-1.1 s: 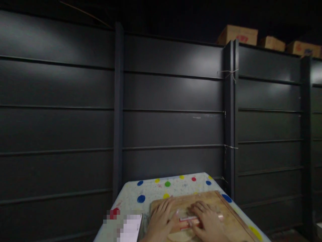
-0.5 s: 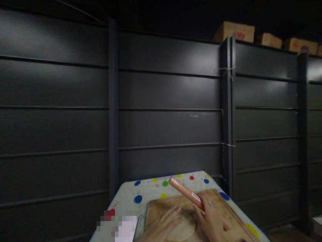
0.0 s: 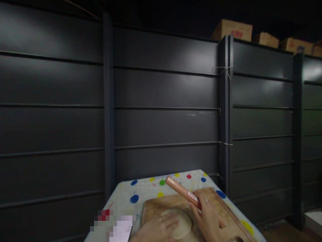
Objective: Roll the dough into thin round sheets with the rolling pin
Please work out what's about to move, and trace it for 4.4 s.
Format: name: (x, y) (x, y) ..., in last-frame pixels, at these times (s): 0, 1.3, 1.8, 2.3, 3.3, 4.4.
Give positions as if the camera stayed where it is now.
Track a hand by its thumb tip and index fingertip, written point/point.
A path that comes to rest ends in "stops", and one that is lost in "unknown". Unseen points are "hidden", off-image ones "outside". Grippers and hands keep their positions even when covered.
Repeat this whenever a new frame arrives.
rolling pin with red label: (190, 197) (193, 195) (192, 197) (181, 219) (181, 219) (181, 216)
flat round piece of dough: (179, 224) (171, 214) (177, 222) (173, 232) stops
left hand: outside/(182, 225) (167, 201)/(169, 205) (174, 219)/(178, 214) (162, 199)/(163, 186) (172, 206)/(169, 196) (171, 194)/(170, 186)
right hand: (192, 204)/(193, 196) (195, 201)/(195, 196) (192, 204)/(193, 196) (180, 223)/(179, 215) unknown

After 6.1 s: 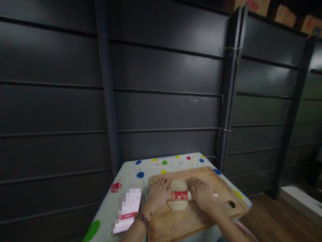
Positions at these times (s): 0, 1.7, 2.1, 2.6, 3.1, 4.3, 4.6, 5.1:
rolling pin with red label: (182, 196) (180, 189) (183, 190) (182, 192) (183, 186) (182, 190) (182, 188) (181, 184)
right hand: (194, 187)/(190, 181) (185, 174)/(182, 170) (197, 170)/(192, 165) (195, 183)/(189, 174) (190, 176)/(185, 169) (194, 190)/(188, 178) (192, 183)/(186, 176) (189, 175)/(185, 172)

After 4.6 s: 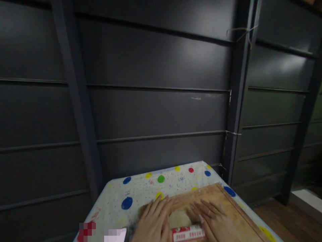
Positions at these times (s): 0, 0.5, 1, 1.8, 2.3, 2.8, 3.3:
rolling pin with red label: (186, 234) (184, 224) (183, 220) (184, 226) (181, 210) (184, 222) (178, 204)
left hand: (164, 221)/(172, 204) (168, 201)/(168, 189) (170, 196)/(167, 187) (162, 223)/(169, 211) (165, 186)/(163, 180) (167, 208)/(168, 199) (162, 179)/(160, 175)
right hand: (200, 224)/(191, 211) (195, 207)/(189, 199) (196, 201)/(189, 193) (202, 229)/(194, 209) (195, 196)/(188, 191) (197, 215)/(190, 202) unknown

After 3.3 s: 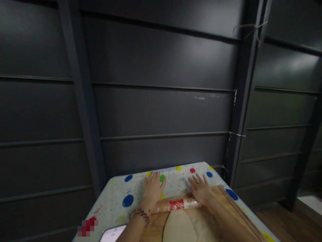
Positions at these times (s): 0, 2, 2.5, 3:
rolling pin with red label: (179, 204) (214, 199) stops
flat round piece of dough: (179, 228) outside outside outside
left hand: (164, 178)/(161, 174) (182, 232)/(182, 212) outside outside/(182, 235)

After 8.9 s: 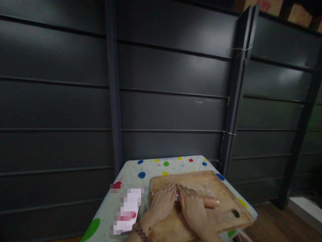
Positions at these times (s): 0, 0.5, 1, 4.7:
rolling pin with red label: (180, 198) (179, 190) (179, 197) (208, 172)
flat round piece of dough: hidden (174, 199) hidden (171, 175)
right hand: (185, 198)/(179, 187) (182, 187)/(178, 177) (184, 197)/(178, 189) (209, 166)/(203, 170)

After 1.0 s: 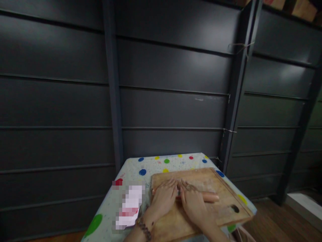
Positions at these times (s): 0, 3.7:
rolling pin with red label: (180, 194) (209, 169)
left hand: (173, 192)/(178, 186) (169, 166)/(170, 165)
right hand: (185, 194)/(179, 186) (210, 164)/(204, 167)

